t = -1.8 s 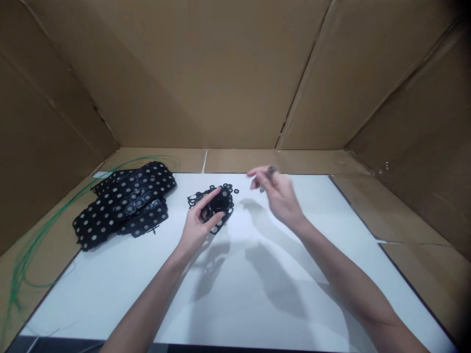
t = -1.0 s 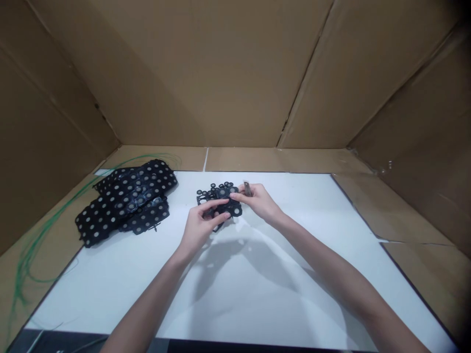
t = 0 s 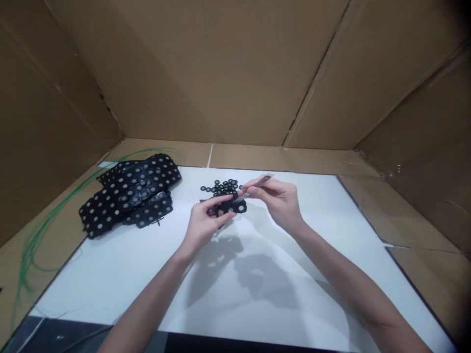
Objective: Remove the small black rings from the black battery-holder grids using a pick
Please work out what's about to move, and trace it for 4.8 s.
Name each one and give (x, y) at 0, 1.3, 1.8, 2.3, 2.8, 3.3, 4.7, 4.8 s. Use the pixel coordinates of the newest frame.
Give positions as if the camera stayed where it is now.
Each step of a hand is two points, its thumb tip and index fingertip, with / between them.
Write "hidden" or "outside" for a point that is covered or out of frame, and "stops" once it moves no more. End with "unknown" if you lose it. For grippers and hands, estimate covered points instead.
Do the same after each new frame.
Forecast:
metal pick: (252, 188) (241, 194) (262, 183) (256, 187) (255, 187) (256, 187) (254, 190) (253, 190)
right hand: (248, 190)/(244, 190) (243, 195)/(238, 199) (259, 182)/(254, 182) (253, 187)/(247, 188) (249, 189)/(244, 189) (251, 189)/(246, 190) (249, 191)/(244, 195) (249, 192)/(242, 196)

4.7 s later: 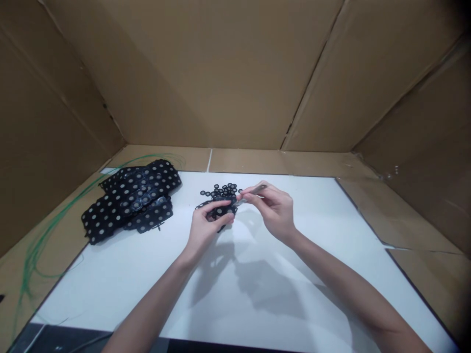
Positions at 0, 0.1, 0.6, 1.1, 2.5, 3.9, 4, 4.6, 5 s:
metal pick: (251, 194) (250, 194) (247, 196) (240, 200) (254, 192) (239, 201) (239, 201) (275, 181) (274, 199)
left hand: (234, 214)/(230, 202) (234, 215)/(231, 202) (236, 217)/(234, 201) (235, 216)/(231, 202) (232, 215)/(228, 193) (235, 217)/(235, 201) (235, 217)/(236, 202) (234, 214)/(230, 197) (241, 211)/(239, 202)
right hand: (247, 195)/(241, 198) (246, 196)/(240, 199) (242, 199)/(235, 204) (236, 201)/(230, 206) (249, 193)/(243, 192) (236, 204)/(229, 211) (235, 205)/(229, 211) (273, 179)/(267, 178) (272, 197)/(264, 197)

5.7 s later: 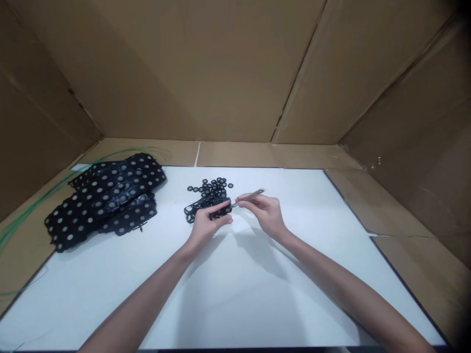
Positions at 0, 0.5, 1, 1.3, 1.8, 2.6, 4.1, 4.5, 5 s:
black perforated grid sheet: (210, 208) (211, 210) (211, 211) (211, 211) (211, 211) (210, 211) (224, 244) (222, 227) (223, 226)
metal pick: (248, 198) (251, 195) (246, 199) (244, 200) (244, 200) (239, 217) (253, 217) (257, 201) (247, 210)
left hand: (233, 217)/(229, 202) (233, 217)/(232, 205) (234, 218)/(231, 203) (233, 219)/(234, 201) (233, 220)/(233, 201) (234, 221)/(233, 205) (199, 227)/(208, 241) (220, 199)/(220, 200) (223, 203)/(224, 209)
right hand: (240, 203)/(238, 201) (243, 201)/(241, 199) (240, 205)/(238, 203) (239, 206)/(236, 206) (238, 207)/(235, 205) (234, 215)/(228, 218) (238, 237)/(238, 215) (241, 217)/(241, 198) (235, 209)/(230, 205)

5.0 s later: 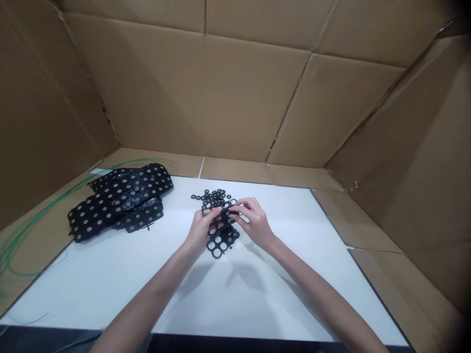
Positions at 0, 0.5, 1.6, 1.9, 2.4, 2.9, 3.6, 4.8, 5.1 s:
metal pick: (242, 216) (237, 222) (246, 215) (259, 200) (241, 215) (236, 219) (239, 222) (236, 229) (234, 235)
small black ring: hidden hidden (231, 211) (242, 201) hidden hidden hidden hidden hidden
right hand: (233, 214)/(229, 210) (229, 221)/(224, 216) (233, 211)/(237, 213) (244, 198)/(244, 199) (227, 214)/(221, 209) (226, 215)/(222, 212) (228, 215)/(230, 217) (225, 223)/(220, 220) (226, 227)/(221, 229)

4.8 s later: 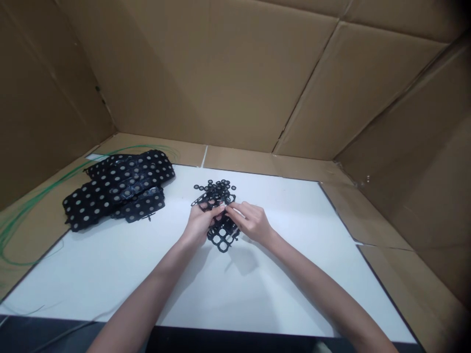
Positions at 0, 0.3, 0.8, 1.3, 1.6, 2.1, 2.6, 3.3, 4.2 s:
metal pick: (243, 222) (241, 228) (259, 197) (246, 205) (245, 209) (235, 223) (270, 200) (241, 214) (242, 217)
small black ring: hidden (228, 212) (251, 191) (234, 195) (241, 188) stops
left hand: (228, 207)/(224, 205) (226, 204)/(220, 202) (215, 195)/(209, 194) (221, 197)/(218, 196) (227, 201)/(224, 201) (228, 205)/(218, 202) (216, 195)/(207, 195) (225, 205)/(216, 193) (225, 205)/(218, 197)
right hand: (231, 216)/(225, 211) (232, 219)/(227, 221) (247, 191)/(251, 194) (233, 203)/(230, 197) (232, 207)/(227, 199) (233, 213)/(227, 212) (259, 186)/(258, 188) (230, 212)/(225, 206) (233, 212)/(228, 208)

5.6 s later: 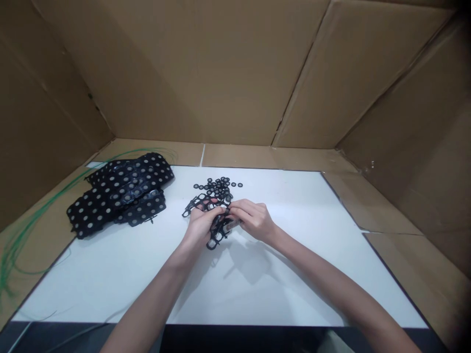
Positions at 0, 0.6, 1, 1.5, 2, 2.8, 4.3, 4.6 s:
black perforated grid sheet: (214, 218) (213, 218) (207, 214) (204, 211) (210, 212) (222, 218) (221, 211) (222, 220)
metal pick: (239, 221) (264, 193) (251, 193) (243, 200) (246, 203) (248, 208) (252, 198) (237, 209)
small black ring: (228, 209) (251, 188) (234, 204) (232, 202) hidden hidden hidden hidden
left hand: (226, 208)/(217, 200) (216, 199)/(204, 192) (210, 197)/(202, 195) (209, 196)/(202, 194) (217, 203)/(214, 198) (228, 208)/(224, 200) (225, 204)/(226, 202) (225, 205)/(225, 202)
right hand: (231, 215)/(228, 214) (251, 183)/(255, 188) (241, 196)/(237, 188) (235, 209)/(236, 207) (232, 200)/(228, 199) (229, 210)/(228, 208) (231, 206)/(230, 202) (233, 210)/(226, 209)

